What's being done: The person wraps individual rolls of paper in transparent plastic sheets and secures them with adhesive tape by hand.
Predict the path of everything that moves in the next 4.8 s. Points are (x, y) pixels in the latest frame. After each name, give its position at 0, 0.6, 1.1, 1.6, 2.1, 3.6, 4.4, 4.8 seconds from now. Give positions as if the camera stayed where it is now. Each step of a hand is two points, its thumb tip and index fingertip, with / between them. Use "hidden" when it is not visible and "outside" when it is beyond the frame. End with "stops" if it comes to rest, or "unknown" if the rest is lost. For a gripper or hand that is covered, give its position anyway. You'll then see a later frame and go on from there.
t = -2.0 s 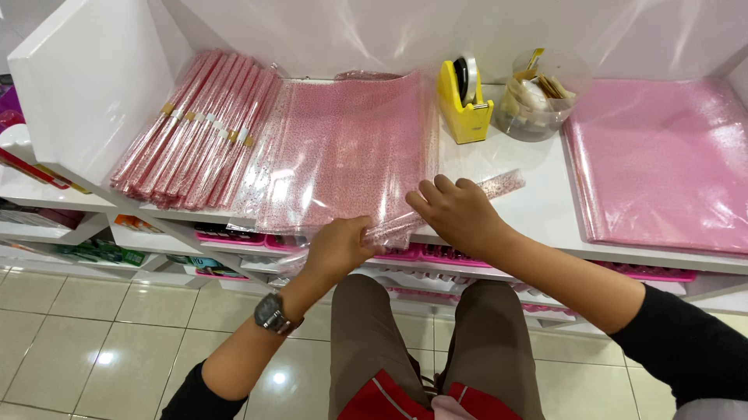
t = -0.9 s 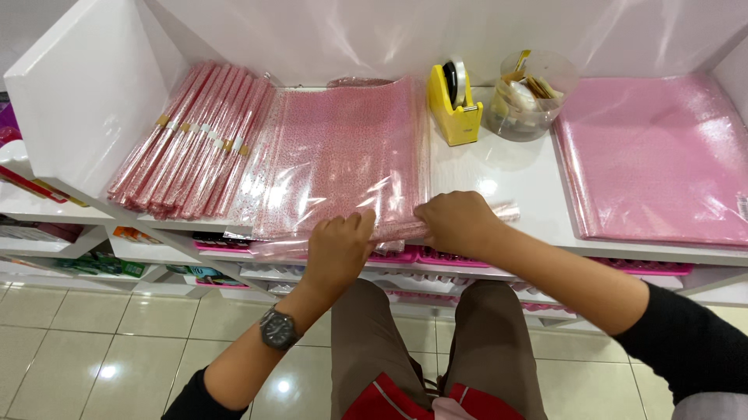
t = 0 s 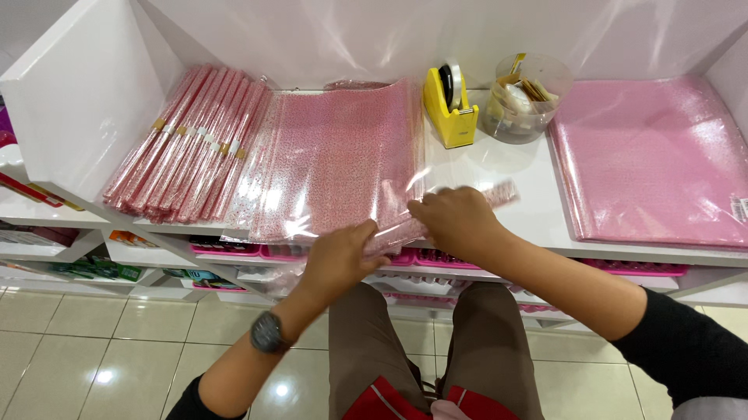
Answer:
pink patterned plastic wrap roll: (393, 236) (391, 234) (380, 233) (387, 236) (372, 236) (286, 275) (274, 247) (284, 238)
left hand: (380, 260)/(372, 240) (384, 261)/(361, 248) (358, 226)/(363, 221) (371, 255)/(367, 238) (374, 226)/(376, 220) (271, 276)/(284, 275) (322, 256)/(325, 276) (315, 238)/(318, 261)
right hand: (429, 222)/(426, 217) (435, 213)/(431, 208) (433, 235)/(429, 217) (430, 232)/(414, 201) (424, 242)/(409, 202) (415, 361)/(393, 324) (422, 344)/(396, 301) (446, 284)/(377, 301)

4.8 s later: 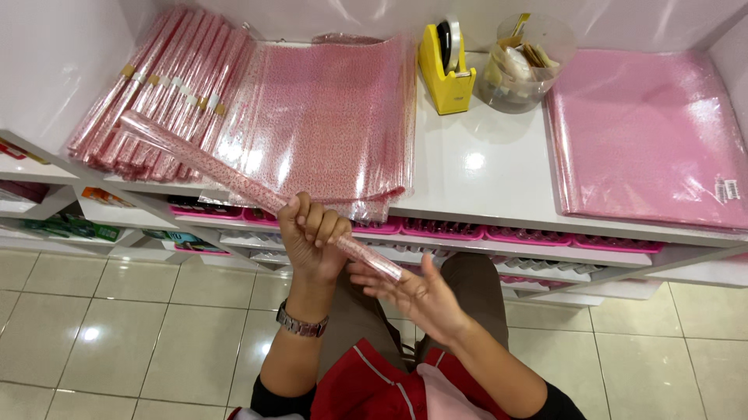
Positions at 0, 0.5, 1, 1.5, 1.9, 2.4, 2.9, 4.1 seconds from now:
pink patterned plastic wrap roll: (264, 197) (231, 212) (257, 213) (282, 178) (303, 181) (304, 194) (305, 205) (362, 286)
left hand: (298, 199)/(300, 223) (299, 228)/(297, 247) (301, 235)/(299, 253) (321, 195)/(314, 212) (339, 191)/(329, 203) (321, 201)/(326, 216) (339, 203)/(335, 216) (398, 304)/(360, 290)
right hand: (429, 250)/(359, 265) (421, 249)/(365, 266) (407, 293)/(347, 290) (396, 278)/(351, 280) (390, 299)/(360, 272) (425, 274)/(372, 271) (390, 305)/(397, 287) (436, 293)/(447, 289)

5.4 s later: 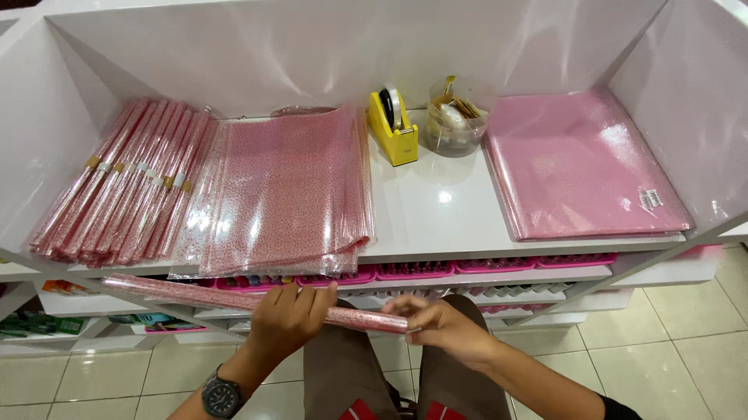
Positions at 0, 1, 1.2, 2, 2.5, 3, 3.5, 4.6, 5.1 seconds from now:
pink patterned plastic wrap roll: (259, 303) (241, 297) (162, 358) (273, 221) (308, 210) (315, 210) (315, 210) (258, 225) (355, 282)
left hand: (334, 281)/(310, 315) (303, 278)/(280, 303) (118, 363)/(170, 374) (261, 213)/(285, 231) (297, 198)/(314, 213) (309, 193)/(319, 216) (306, 195)/(317, 217) (247, 230)/(287, 244) (344, 291)/(327, 294)
right hand: (406, 338)/(406, 344) (396, 361)/(382, 334) (385, 350)/(370, 332) (379, 282)/(382, 279) (374, 294)/(363, 275) (384, 293)/(369, 286) (361, 316)/(354, 286) (381, 337)/(359, 312) (429, 281)/(430, 245)

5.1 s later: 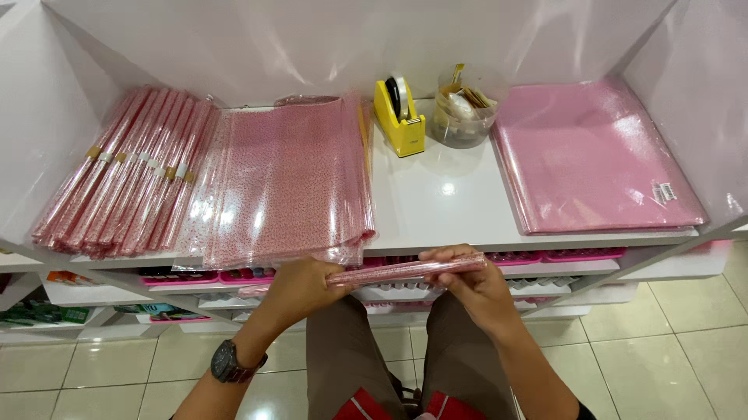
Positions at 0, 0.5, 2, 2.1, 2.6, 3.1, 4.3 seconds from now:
pink patterned plastic wrap roll: (362, 278) (347, 302) (163, 267) (185, 256) (264, 262) (232, 274) (246, 255)
left hand: (351, 287)/(333, 289) (366, 308)/(326, 306) (223, 238)/(212, 235) (216, 235)/(216, 281) (257, 269)/(300, 293) (228, 283)/(279, 294) (247, 264)/(289, 295)
right hand: (439, 279)/(439, 241) (430, 309)/(443, 297) (423, 322)/(402, 305) (388, 346)/(373, 307) (384, 324)/(376, 294) (400, 327)/(386, 307) (396, 380)/(370, 332)

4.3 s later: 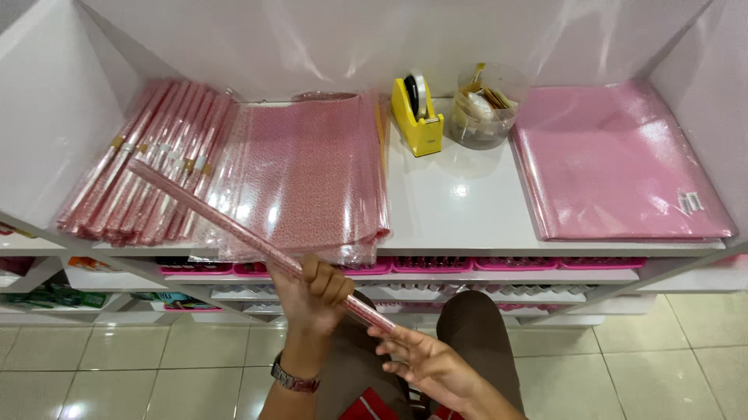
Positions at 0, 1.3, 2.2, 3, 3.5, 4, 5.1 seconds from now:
pink patterned plastic wrap roll: (263, 247) (204, 212) (367, 323) (279, 300) (277, 288) (244, 295) (252, 272)
left hand: (264, 256)/(303, 289) (237, 248)/(277, 272) (376, 307)/(358, 336) (351, 327)/(300, 312) (224, 260)/(243, 294) (196, 285)/(223, 308) (187, 247)/(222, 267)
right hand: (406, 380)/(382, 330) outside/(377, 413) (442, 312)/(468, 307) (440, 324)/(452, 248) (428, 320)/(437, 309) (430, 329)/(411, 312) (418, 371)/(408, 345)

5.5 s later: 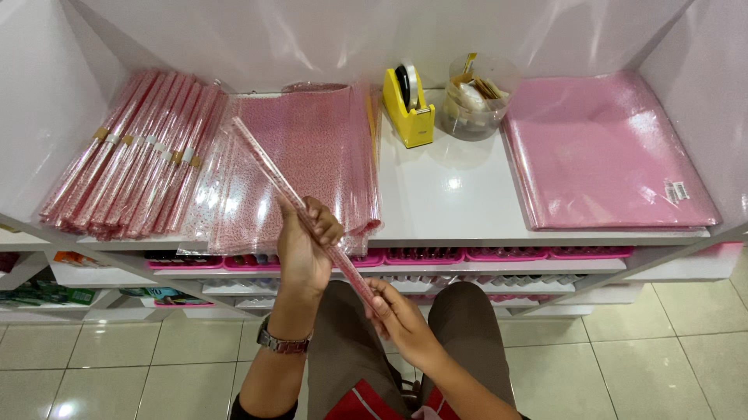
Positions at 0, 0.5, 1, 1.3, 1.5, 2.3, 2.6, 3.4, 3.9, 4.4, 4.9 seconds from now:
pink patterned plastic wrap roll: (310, 224) (308, 166) (328, 167) (330, 168) (331, 170) (333, 166) (335, 166) (349, 161) (355, 158) (383, 167) (400, 189)
small gold paper strip: hidden hidden hidden hidden hidden (476, 74) (452, 82) (353, 170) (358, 170) (363, 187) (385, 222)
left hand: (283, 199)/(313, 216) (312, 184)/(324, 175) (326, 180)/(324, 161) (327, 180)/(325, 161) (329, 179)/(327, 161) (330, 177)/(330, 158) (331, 178)/(330, 158) (347, 192)/(345, 164) (354, 194)/(343, 188) (378, 214)/(363, 218) (388, 246)/(393, 236)
right hand: (375, 300)/(359, 283) (388, 247)/(381, 230) (490, 91)/(486, 83) (472, 76)/(466, 71) (469, 76)/(460, 71) (476, 63)/(476, 56) (459, 83)/(461, 60) (352, 166)/(360, 132) (357, 170)/(380, 129) (384, 195)/(420, 145) (389, 231)/(405, 159)

